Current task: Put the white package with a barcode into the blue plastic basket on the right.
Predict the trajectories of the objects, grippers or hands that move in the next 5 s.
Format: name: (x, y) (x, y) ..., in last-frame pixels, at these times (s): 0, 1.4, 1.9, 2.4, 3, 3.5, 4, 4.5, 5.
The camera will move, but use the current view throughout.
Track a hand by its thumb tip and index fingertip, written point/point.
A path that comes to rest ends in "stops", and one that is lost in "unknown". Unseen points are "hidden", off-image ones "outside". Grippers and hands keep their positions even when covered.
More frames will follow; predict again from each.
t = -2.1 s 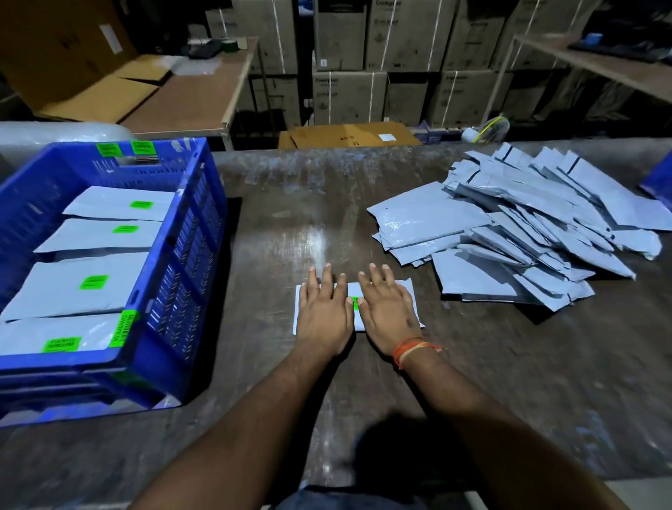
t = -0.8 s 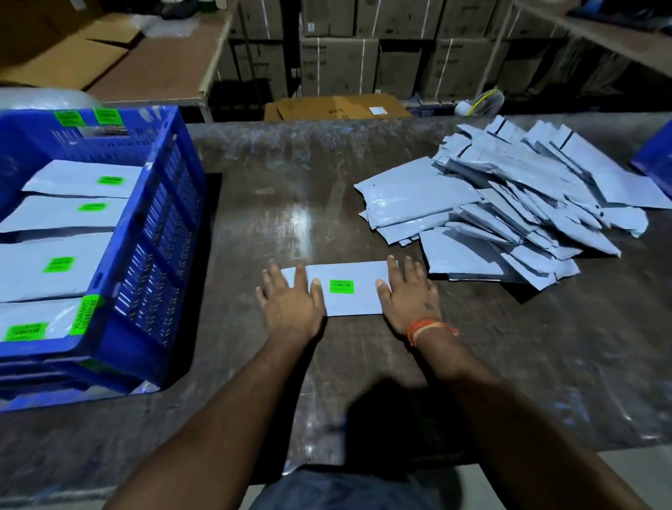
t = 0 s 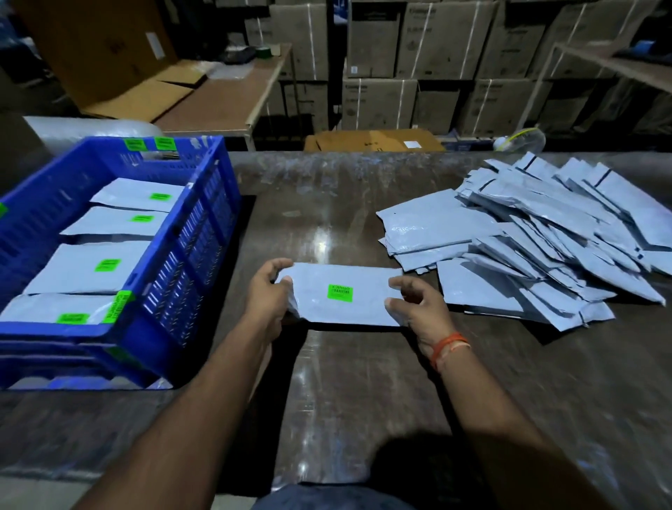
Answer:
white package with green sticker: (341, 294) (116, 249) (122, 259) (107, 258) stops
white package with barcode: (506, 256) (506, 256) (506, 256) (506, 256) (506, 256) (513, 250) (433, 229) (386, 253) (352, 263)
left hand: (286, 284)/(294, 266) (47, 247)/(63, 241) (60, 254)/(72, 237) (197, 196)/(203, 175) (398, 283)/(397, 270) (434, 284)/(435, 275) (400, 265)/(392, 249) (354, 271)/(353, 261) (330, 272)/(322, 256)
right hand: (386, 306)/(389, 288) (129, 247)/(125, 245) (130, 246)/(140, 245) (243, 197)/(248, 191) (440, 290)/(437, 280) (504, 281)/(499, 266) (435, 229)/(428, 216) (389, 259)/(382, 250) (377, 230)/(378, 226)

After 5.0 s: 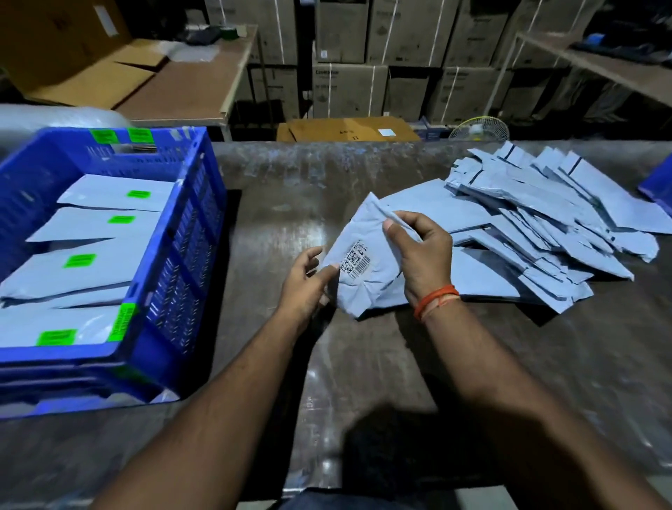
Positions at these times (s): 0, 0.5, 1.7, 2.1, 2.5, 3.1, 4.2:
white package with barcode: (362, 258) (387, 320) outside outside outside outside outside
plain white package: (391, 293) (381, 283) stops
left hand: (335, 268)/(325, 252) (347, 298)/(338, 282) (651, 325)/outside (645, 311)/(648, 307) outside outside/(656, 310) outside
right hand: (388, 224)/(390, 221) (441, 301)/(446, 296) outside outside outside outside outside

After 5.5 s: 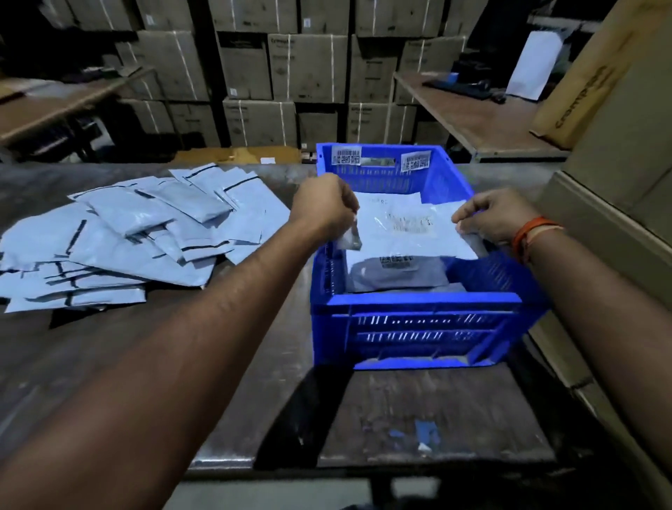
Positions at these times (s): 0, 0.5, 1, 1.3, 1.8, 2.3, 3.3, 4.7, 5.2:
white package with barcode: (410, 228) (402, 269) (396, 265) stops
white package with barcode: (195, 239) (195, 239) (195, 239) (195, 239) (195, 239) (196, 240) (225, 294) (204, 341) (201, 348)
left hand: (349, 217)/(356, 209) (353, 282)/(351, 278) (370, 254)/(361, 244) (288, 212)/(286, 207) (143, 264)/(156, 255) (134, 262)/(142, 251) (173, 300)/(169, 294) (216, 367)/(192, 314) (178, 369)/(203, 325)
right hand: (459, 230)/(456, 225) (458, 281)/(456, 280) (436, 257)/(446, 257) (344, 197)/(349, 204) (197, 264)/(194, 264) (198, 258)/(200, 253) (272, 268)/(269, 267) (238, 311)/(233, 318) (241, 341)/(249, 324)

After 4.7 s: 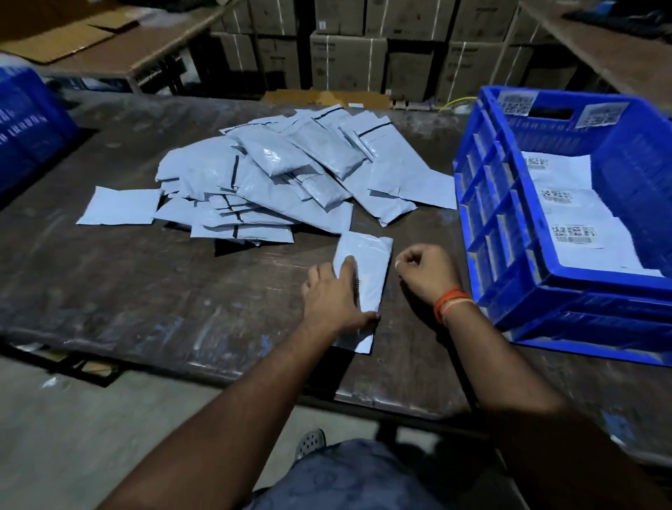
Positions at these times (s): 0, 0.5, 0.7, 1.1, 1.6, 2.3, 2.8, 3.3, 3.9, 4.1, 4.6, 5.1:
white package with barcode: (359, 289) (353, 294) (354, 294) (353, 294) (348, 295) (355, 295) (349, 283) (446, 170) (635, 132) (624, 136) (554, 161) (539, 167)
left hand: (379, 316)/(350, 261) (345, 313)/(362, 274) (351, 291)/(347, 262) (341, 298)/(342, 272) (313, 293)/(317, 267) (311, 294)/(302, 271) (297, 281)/(306, 275) (365, 160)/(378, 150) (533, 121)/(569, 114) (557, 130)/(566, 120) (517, 139)/(509, 141) (507, 148)/(499, 150)
right hand: (402, 265)/(398, 271) (398, 295)/(397, 279) (404, 294)/(408, 273) (360, 303)/(365, 277) (380, 300)/(391, 274) (404, 310)/(411, 272) (402, 301)/(394, 281) (521, 165)/(521, 164) outside outside (607, 152)/(602, 154) (589, 163)/(585, 163)

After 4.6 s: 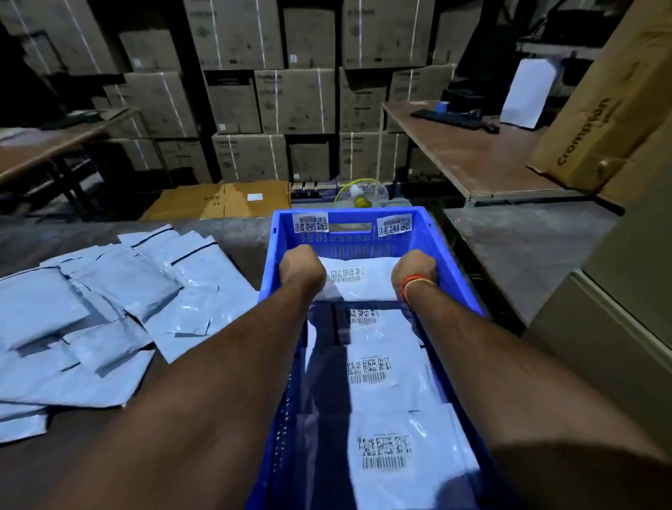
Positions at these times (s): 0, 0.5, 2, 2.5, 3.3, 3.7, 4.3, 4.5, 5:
small white package with barcode: (107, 344) (107, 344) (107, 344) (90, 342) (117, 484) outside outside (125, 507) (118, 507)
left hand: (304, 266)/(303, 265) (309, 270)/(306, 269) (32, 394)/(52, 382) (52, 377)/(64, 363) (35, 480)/(49, 458) (39, 483)/(80, 452) outside/(87, 456) outside/(114, 479) outside/(94, 466)
right hand: (403, 263)/(406, 261) (396, 271)/(398, 268) (92, 382)/(101, 357) (91, 366)/(83, 354) (140, 482)/(139, 463) outside outside (148, 499)/(142, 501) outside/(127, 474)

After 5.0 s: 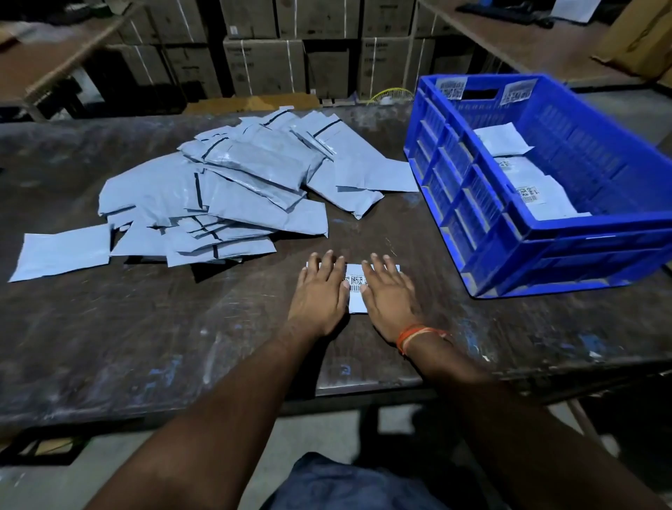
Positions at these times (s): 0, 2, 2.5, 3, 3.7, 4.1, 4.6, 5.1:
small white package with barcode: (356, 287) (592, 120) (546, 182) (542, 193) (539, 192) stops
white package with barcode: (349, 195) (349, 195) (349, 195) (349, 195) (349, 195) (349, 195) (350, 191) (379, 211)
left hand: (343, 282)/(340, 259) (521, 124)/(537, 113) unknown
right hand: (367, 284)/(366, 262) (615, 129)/(619, 114) (564, 175)/(554, 173) (570, 176)/(567, 169) (402, 116)/(403, 120) (345, 217)/(348, 213) (369, 204)/(374, 203) (436, 168)/(430, 174)

